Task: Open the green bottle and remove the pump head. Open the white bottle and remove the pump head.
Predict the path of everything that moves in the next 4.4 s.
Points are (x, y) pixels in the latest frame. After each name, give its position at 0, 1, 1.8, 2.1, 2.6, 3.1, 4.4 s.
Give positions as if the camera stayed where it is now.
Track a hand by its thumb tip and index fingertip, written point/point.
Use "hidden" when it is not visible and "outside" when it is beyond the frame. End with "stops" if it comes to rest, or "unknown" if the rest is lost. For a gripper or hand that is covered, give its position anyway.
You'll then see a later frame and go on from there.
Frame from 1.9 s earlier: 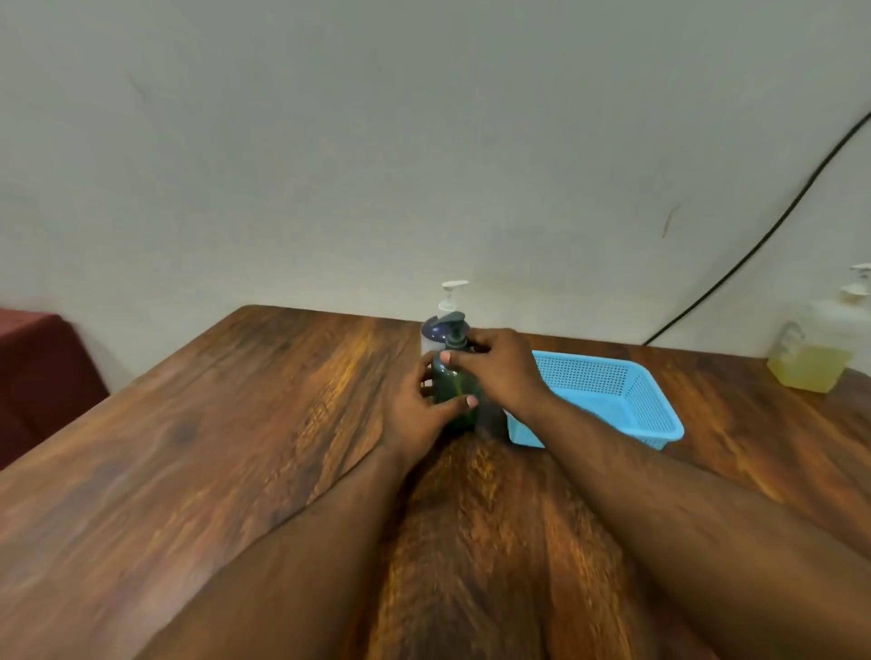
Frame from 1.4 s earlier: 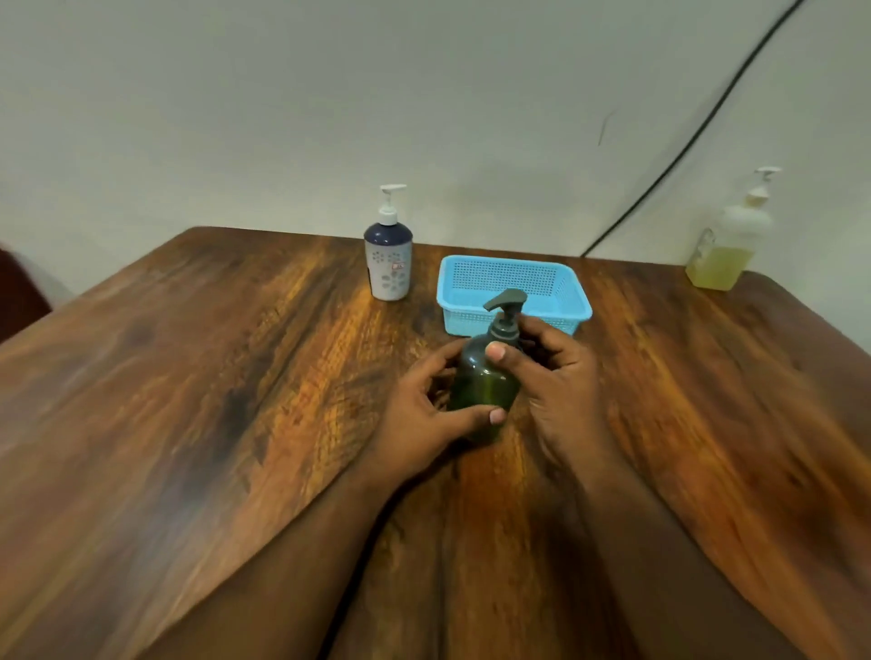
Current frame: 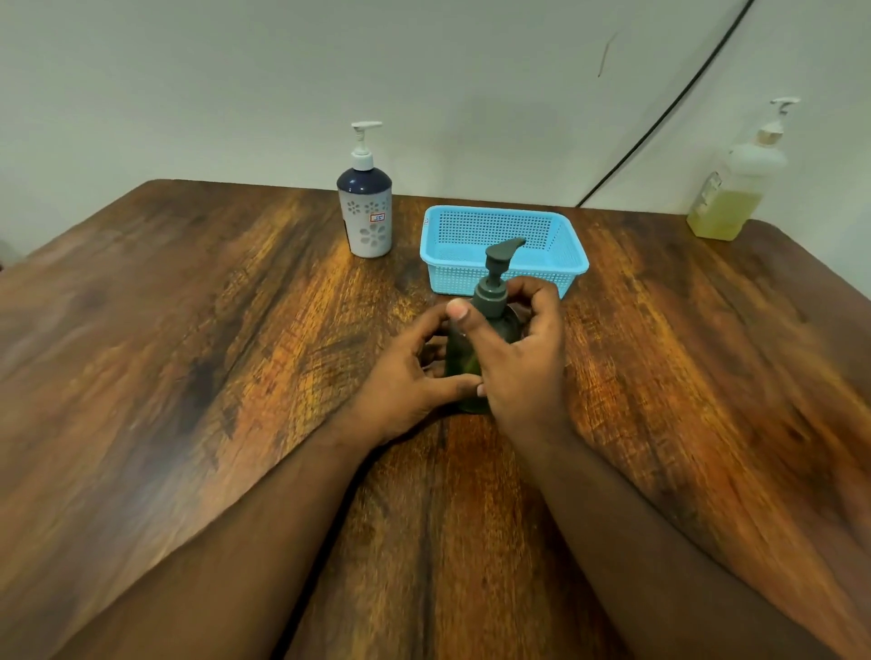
green bottle: (479, 354) (480, 353) (487, 353) (478, 351) (421, 327) (413, 336) (448, 333)
dark green pump head with yellow tube: (491, 293) (494, 291) (653, 244) (703, 235) (500, 353) (484, 390) (528, 402)
left hand: (479, 382)/(471, 307) (491, 381)/(478, 299) (491, 386)/(480, 302) (482, 386)/(470, 308) (435, 350)/(416, 278) (421, 373)/(408, 288) (607, 361)/(600, 342)
right hand: (457, 302)/(497, 284) (472, 312)/(520, 255) (631, 252)/(663, 228) (671, 247)/(692, 227) (504, 366)/(481, 319) (497, 382)/(457, 376) (648, 393)/(625, 360)

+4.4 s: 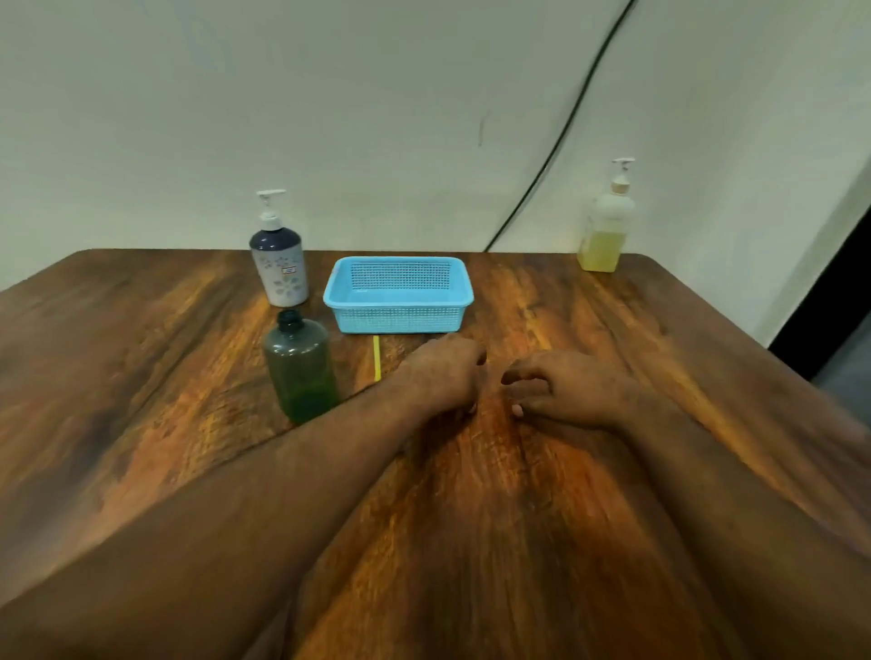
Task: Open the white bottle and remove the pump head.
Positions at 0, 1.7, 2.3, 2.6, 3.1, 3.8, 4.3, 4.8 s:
translucent white bottle: (607, 231) (607, 235) (459, 360) (441, 361) (443, 358) (440, 356) (441, 357) (462, 350)
white pump head with clear tube: (621, 184) (627, 181) (469, 279) (441, 282) (434, 277) (434, 276) (433, 274) (462, 267)
left hand: (484, 379)/(481, 364) (542, 324)/(539, 304) (455, 276)/(441, 246) (455, 284)/(463, 268) (467, 291)/(440, 266) (467, 295)/(437, 270) (462, 289)/(445, 260) (478, 278)/(479, 258)
right hand: (513, 402)/(498, 377) (591, 241)/(625, 222) (464, 385)/(478, 327) (435, 385)/(457, 323) (414, 378)/(457, 311) (411, 377)/(460, 307) (412, 379)/(461, 309) (437, 364)/(485, 306)

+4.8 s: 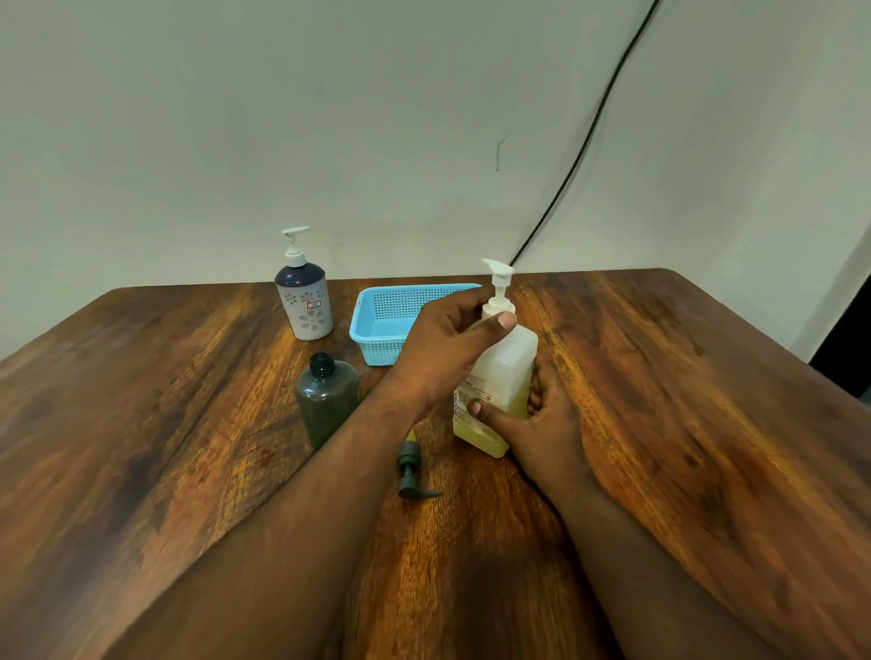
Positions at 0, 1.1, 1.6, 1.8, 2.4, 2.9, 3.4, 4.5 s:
translucent white bottle: (495, 386) (518, 380) (518, 381) (518, 380) (517, 381) (537, 377) (559, 371) (555, 369)
white pump head with clear tube: (498, 310) (507, 213) (494, 213) (468, 190) (378, 201) (488, 455) (525, 461) (500, 475)
left hand: (512, 316)/(511, 296) (530, 228)/(492, 190) (514, 230)/(488, 197) (487, 201)/(462, 174) (410, 209)/(365, 195) (494, 475)/(513, 443) (517, 459)/(545, 444) (456, 452)/(479, 421)
right hand: (471, 404)/(517, 341) (496, 396)/(541, 341) (496, 397)/(540, 340) (498, 395)/(542, 339) (497, 397)/(539, 340) (514, 395)/(553, 350) (535, 386)/(582, 343) (533, 383)/(587, 340)

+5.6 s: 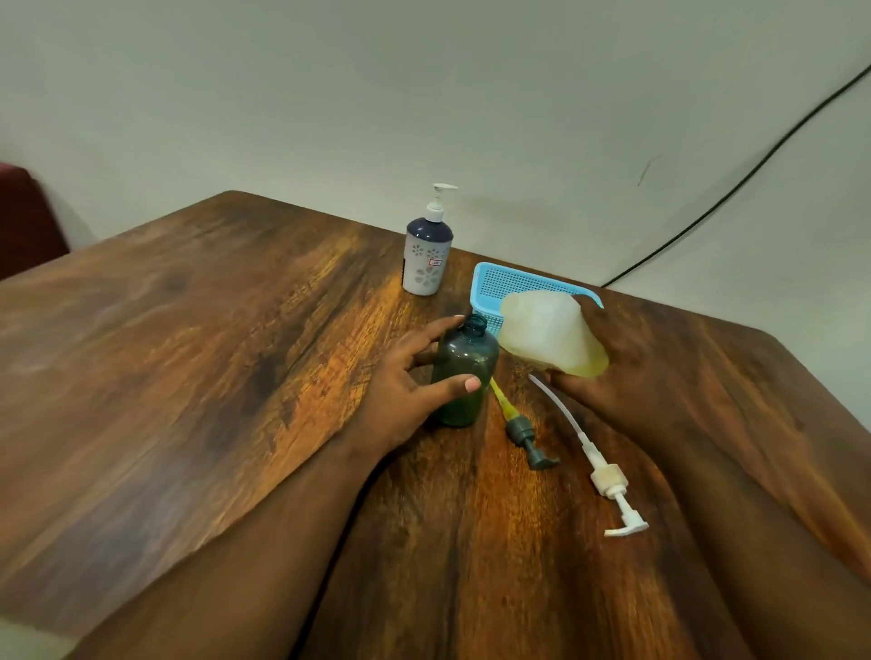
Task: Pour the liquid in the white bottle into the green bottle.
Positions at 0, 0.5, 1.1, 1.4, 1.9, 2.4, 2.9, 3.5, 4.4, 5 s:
right hand: (550, 369)/(576, 292) (552, 365)/(565, 290) (554, 366)/(566, 290) (557, 365)/(567, 288) (551, 356)/(557, 272) (552, 357)/(557, 273) stops

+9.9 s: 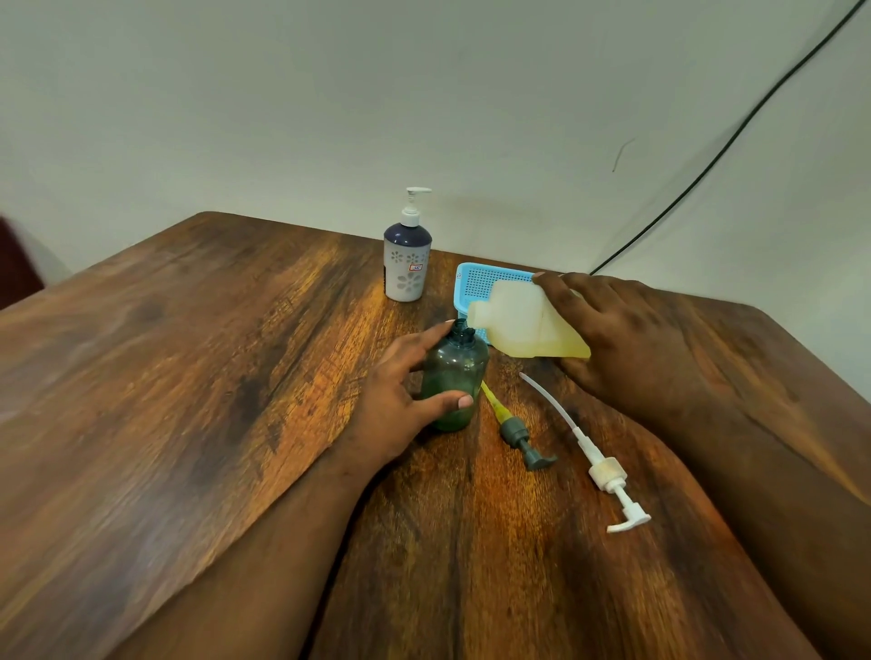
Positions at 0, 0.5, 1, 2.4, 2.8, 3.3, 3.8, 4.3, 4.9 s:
translucent white bottle: (529, 321) (531, 321) (532, 320) (530, 323) (529, 327) (534, 358) (595, 354) (607, 369) (613, 370)
right hand: (545, 360)/(543, 272) (545, 358)/(543, 268) (547, 359)/(546, 269) (543, 358)/(541, 267) (541, 366)/(545, 278) (537, 400)/(562, 322) (563, 363)/(630, 324) (576, 377)/(649, 339) (596, 410)/(712, 363)

